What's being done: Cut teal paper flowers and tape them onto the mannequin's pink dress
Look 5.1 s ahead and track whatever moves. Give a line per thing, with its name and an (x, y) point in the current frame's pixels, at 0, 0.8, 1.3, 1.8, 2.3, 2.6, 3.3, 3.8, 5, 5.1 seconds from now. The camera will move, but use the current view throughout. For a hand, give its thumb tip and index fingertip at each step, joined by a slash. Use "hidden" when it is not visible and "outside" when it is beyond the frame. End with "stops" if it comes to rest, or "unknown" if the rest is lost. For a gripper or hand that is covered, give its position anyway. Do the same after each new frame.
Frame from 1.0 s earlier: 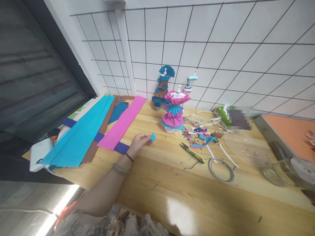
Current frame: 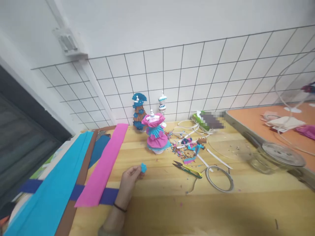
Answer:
teal paper flowers: (143, 168) (146, 167) (148, 168) (159, 172) (161, 166) (163, 162) (162, 164) stops
left hand: (143, 167)/(143, 168) (145, 167)/(144, 169) (147, 168)/(146, 169) (159, 172)/(159, 175) (162, 165)/(162, 168) (165, 161)/(165, 164) (164, 163)/(163, 165) (165, 163)/(163, 166) stops

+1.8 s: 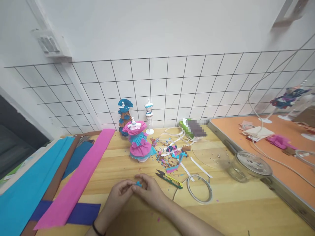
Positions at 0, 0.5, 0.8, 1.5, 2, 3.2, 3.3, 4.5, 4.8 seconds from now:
teal paper flowers: (138, 184) (140, 178) (143, 174) (142, 175) stops
left hand: (137, 186)/(138, 188) (141, 177)/(141, 180) (144, 173)/(144, 175) (143, 175)/(142, 177) (143, 175)/(143, 178) stops
right hand: (131, 187)/(134, 176) (137, 176)/(139, 177) (141, 171)/(143, 171) (141, 175)/(143, 174) (140, 176)/(143, 175) (140, 176)/(143, 175) (141, 176)/(144, 175) (141, 176)/(143, 175) (143, 172)/(142, 174)

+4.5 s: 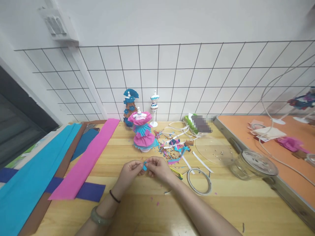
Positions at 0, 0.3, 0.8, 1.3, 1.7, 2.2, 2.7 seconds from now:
right hand: (143, 164)/(145, 164) (145, 161)/(144, 162) (142, 164)/(145, 166) (144, 161)/(146, 167) (143, 162)/(145, 168) (147, 156)/(145, 165) (144, 169)/(144, 163)

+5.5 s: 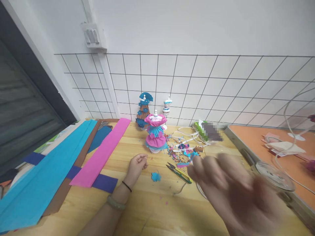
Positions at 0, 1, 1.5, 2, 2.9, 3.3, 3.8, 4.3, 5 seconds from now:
mini mannequin in pink and teal dress: (156, 132) (156, 133) (158, 134) (154, 139) (151, 144) (152, 147) (152, 150) (150, 150) (153, 152)
left hand: (149, 157)/(147, 158) (145, 147)/(143, 142) (155, 126)/(154, 119) (153, 129)/(153, 122) (153, 136)/(150, 124) (154, 137)/(152, 125) (156, 138)/(156, 127) (153, 136)/(153, 127) (159, 140)/(156, 128)
right hand: (244, 187)/(217, 187) (156, 124)/(166, 111) (159, 125)/(165, 113) (156, 127)/(162, 116) (152, 140)/(154, 126) (155, 140)/(156, 126) (159, 138)/(155, 134) (161, 136)/(163, 127) (157, 139)/(165, 126)

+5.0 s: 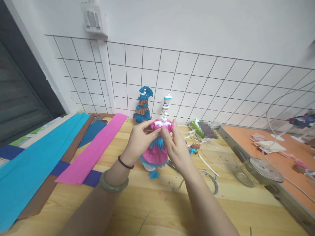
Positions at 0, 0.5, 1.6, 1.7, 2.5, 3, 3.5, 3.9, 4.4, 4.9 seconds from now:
mini mannequin in pink and teal dress: (157, 143) (160, 143) (161, 142) (160, 141) (151, 135) stops
roll of white tape: (209, 183) (209, 183) (209, 183) (209, 183) (209, 183) (205, 180) (207, 184) (221, 198) (251, 184) (241, 174)
left hand: (165, 129)/(160, 119) (162, 127)/(161, 118) (165, 136)/(156, 114) (165, 135)/(156, 114) (155, 130)/(145, 110) (155, 132)/(146, 111) (155, 133)/(145, 109) (155, 129)/(138, 100) (188, 167)/(196, 157) (191, 173)/(195, 162)
right hand: (163, 128)/(168, 118) (166, 127)/(171, 116) (165, 130)/(172, 113) (165, 130)/(174, 113) (167, 151)/(170, 155) (198, 184)/(198, 189) (202, 190)/(202, 194) (222, 212)/(216, 213) (244, 202)/(244, 200) (242, 194)/(241, 193)

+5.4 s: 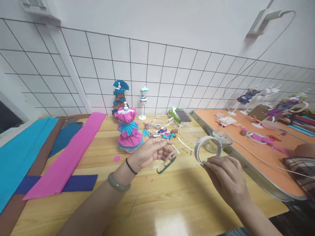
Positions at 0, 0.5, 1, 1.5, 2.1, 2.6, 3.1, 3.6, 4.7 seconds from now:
yellow and black thread snips: (166, 165) (166, 165) (166, 165) (166, 165) (166, 165) (166, 165) (166, 165) (168, 163) (169, 190)
roll of white tape: (208, 151) (212, 153) (207, 154) (196, 166) (193, 166) stops
left hand: (169, 142)/(173, 145) (177, 170)/(179, 162) (175, 171)/(176, 157) (168, 176)/(168, 176) (171, 180)/(164, 181) (169, 174)/(165, 172) (162, 177)/(161, 177) (164, 184)/(158, 184) (169, 158)/(166, 160)
right hand: (206, 165)/(204, 165) (208, 165)/(208, 165) (206, 168)/(205, 166) (198, 178)/(196, 177) (173, 175)/(167, 174) (175, 168)/(175, 173) (175, 176)/(171, 172) (164, 164)/(162, 165) (177, 192)/(171, 188)

